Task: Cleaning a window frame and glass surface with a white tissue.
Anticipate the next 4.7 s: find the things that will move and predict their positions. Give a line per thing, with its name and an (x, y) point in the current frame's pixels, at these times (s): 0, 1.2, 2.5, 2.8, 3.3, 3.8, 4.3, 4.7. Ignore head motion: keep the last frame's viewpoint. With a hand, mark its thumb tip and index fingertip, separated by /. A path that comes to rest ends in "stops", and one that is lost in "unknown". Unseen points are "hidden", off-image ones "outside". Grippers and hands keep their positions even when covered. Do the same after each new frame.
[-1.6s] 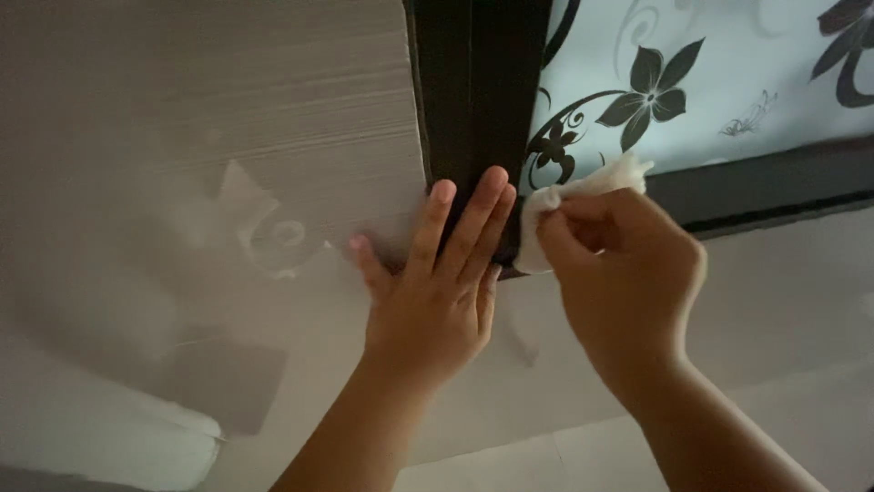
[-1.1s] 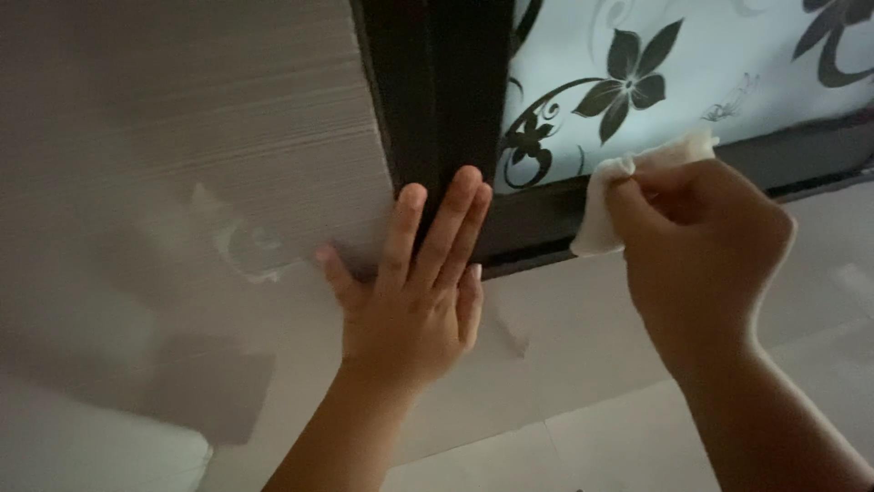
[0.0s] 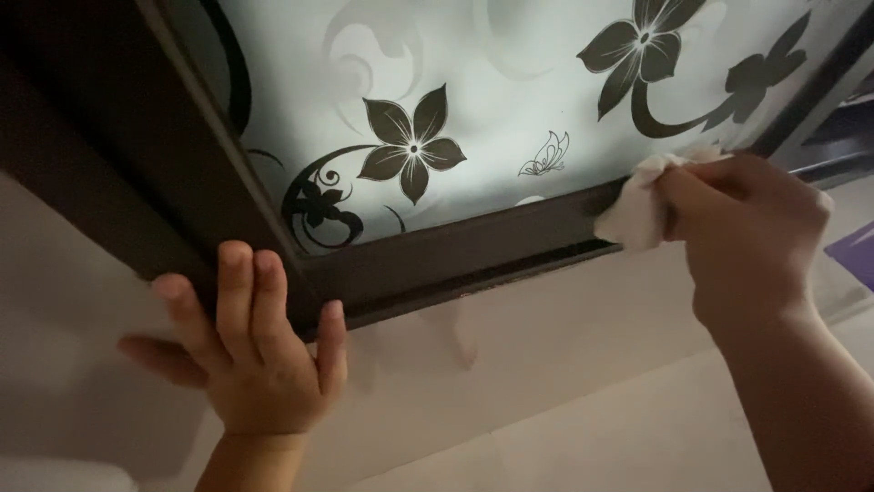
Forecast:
white tissue: (645, 201) (357, 252) (360, 290) (377, 257) (401, 255) (434, 275) (469, 270) (489, 290)
left hand: (331, 318)/(262, 258) (272, 311)/(270, 246) (267, 322)/(252, 255) (280, 334)/(270, 264) (267, 327)/(254, 255) (289, 327)/(252, 258) (294, 330)/(241, 275) (312, 328)/(249, 280)
right hand: (671, 165)/(674, 169) (362, 254)/(376, 260) (333, 326)/(343, 315) (357, 288)/(370, 279) (373, 298)/(392, 294) (422, 305)/(436, 300) (459, 303)/(479, 298) (480, 326)/(493, 323)

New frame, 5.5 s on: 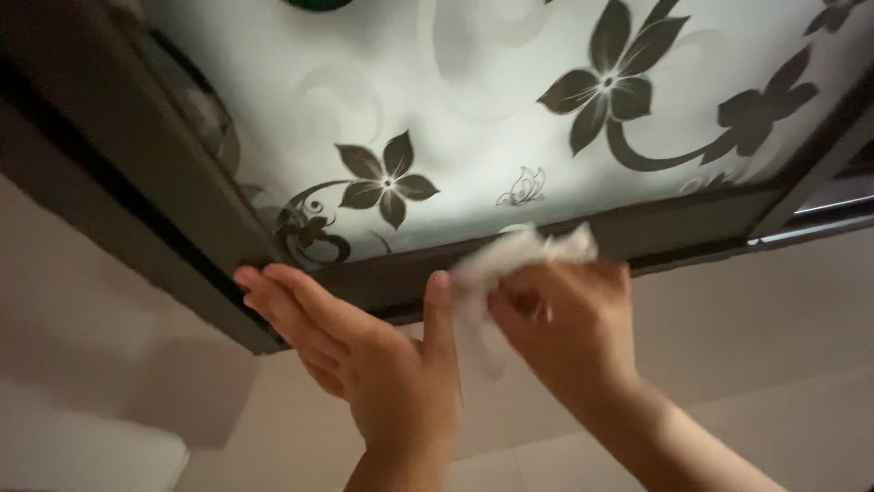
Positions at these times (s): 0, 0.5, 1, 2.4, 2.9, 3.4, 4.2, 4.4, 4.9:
white tissue: (509, 260) (564, 273) (600, 237) (744, 231) (759, 239) (767, 221) (435, 268) (354, 290) (386, 321)
left hand: (441, 277)/(273, 268) (464, 276)/(284, 266) (467, 267)/(292, 269) (474, 269)/(311, 258) (468, 272)/(310, 262) (467, 272)/(303, 268) (313, 380)/(230, 315) (256, 401)/(206, 325) (276, 399)/(257, 333)
right hand: (492, 288)/(511, 298) (547, 294)/(562, 283) (589, 266)/(602, 262) (734, 241)/(761, 231) (739, 251)/(767, 238) (756, 242)/(771, 231) (424, 305)/(441, 302) (345, 328)/(360, 320) (378, 348)/(386, 343)

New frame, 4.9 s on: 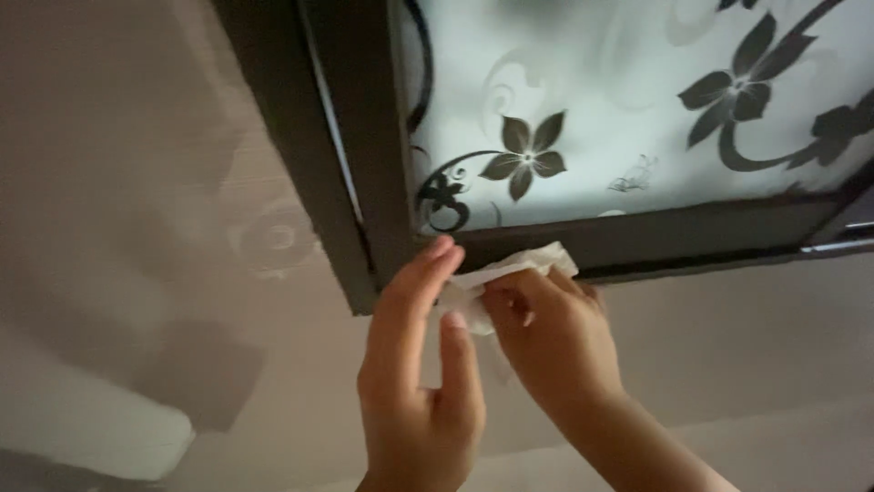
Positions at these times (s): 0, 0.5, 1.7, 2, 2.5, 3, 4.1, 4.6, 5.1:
white tissue: (503, 273) (720, 259) hidden outside outside outside outside outside outside
left hand: (444, 317)/(435, 253) (630, 289)/(651, 237) outside outside outside outside outside outside outside
right hand: (494, 297)/(499, 294) (727, 277)/(727, 266) unknown

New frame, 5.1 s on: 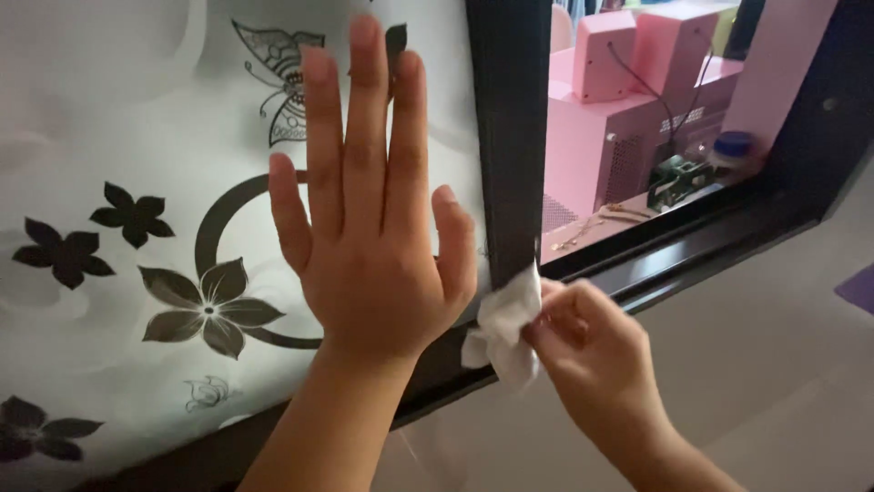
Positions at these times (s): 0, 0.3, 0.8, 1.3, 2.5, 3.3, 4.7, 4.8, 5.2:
white tissue: (507, 327) (514, 116) outside (526, 192) outside (523, 314) outside hidden hidden
left hand: (426, 182)/(399, 64) (434, 178)/(413, 61) (444, 177)/(432, 41) (444, 180)/(417, 40) (444, 186)/(426, 62) (452, 185)/(434, 57) outside (73, 457)/outside outside
right hand: (531, 320)/(534, 316) (547, 117)/(567, 119) outside (542, 208)/(566, 223) outside (550, 320)/(558, 321) outside unknown

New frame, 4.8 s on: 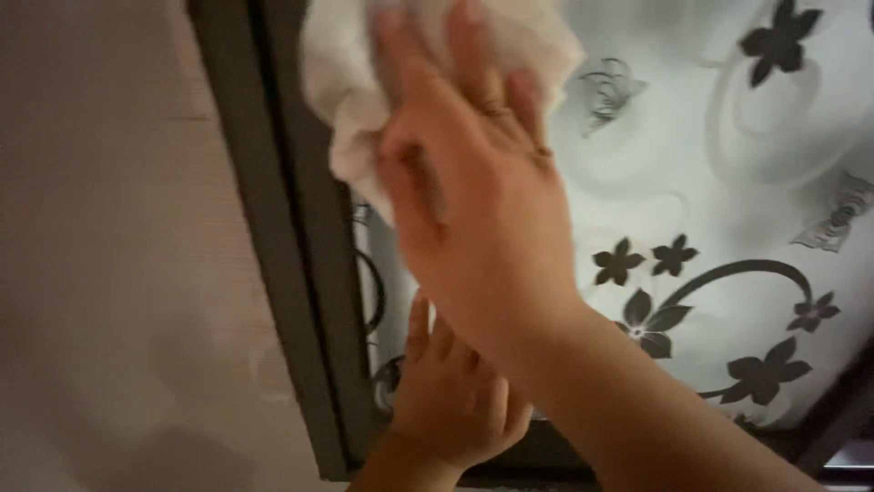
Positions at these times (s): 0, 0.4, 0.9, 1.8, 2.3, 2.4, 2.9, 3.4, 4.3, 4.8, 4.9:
white tissue: (417, 75) outside outside outside hidden hidden outside outside outside outside outside
left hand: (524, 372)/(508, 302) (550, 302)/(528, 230) (563, 80)/outside (588, 165)/(556, 47) (533, 53)/outside outside outside (453, 1)/outside (466, 6)/outside (481, 4)/outside (481, 24)/outside
right hand: (400, 137)/(384, 83) (420, 16)/outside outside unknown

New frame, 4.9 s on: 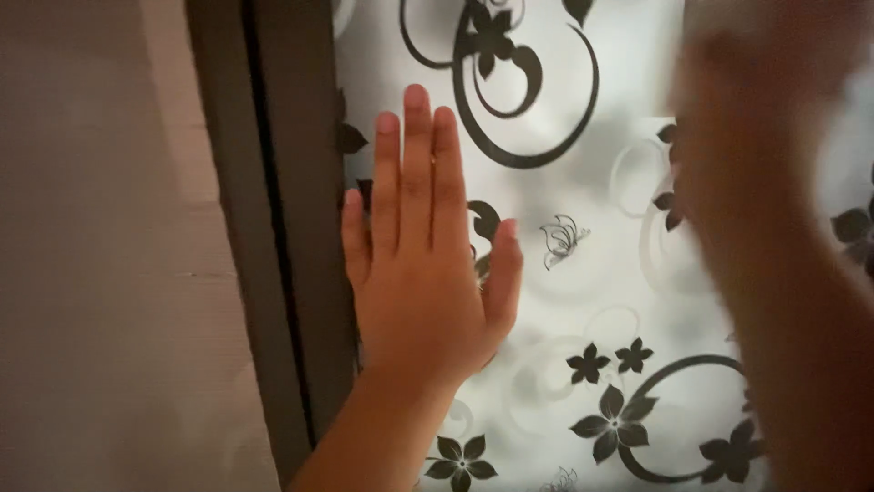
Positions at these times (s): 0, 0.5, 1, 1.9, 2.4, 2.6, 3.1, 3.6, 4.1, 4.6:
white tissue: (724, 25) (723, 121) (564, 172) (804, 157) outside outside outside (744, 322) (653, 337) (484, 287)
left hand: (501, 224)/(438, 118) (502, 296)/(460, 198) (522, 310)/(484, 229) (526, 330)/(495, 244) (525, 333)/(485, 249) (538, 341)/(501, 255) (560, 384)/(512, 302) (498, 475)/(463, 394) (392, 391)/(357, 310) (363, 397)/(338, 317)
right hand: (539, 71)/(540, 49) (536, 250)/(532, 152) (545, 250)/(548, 151) (766, 285)/(807, 209) outside outside (825, 369)/outside (694, 376)/(721, 293) (610, 413)/(627, 331) (460, 347)/(461, 261)

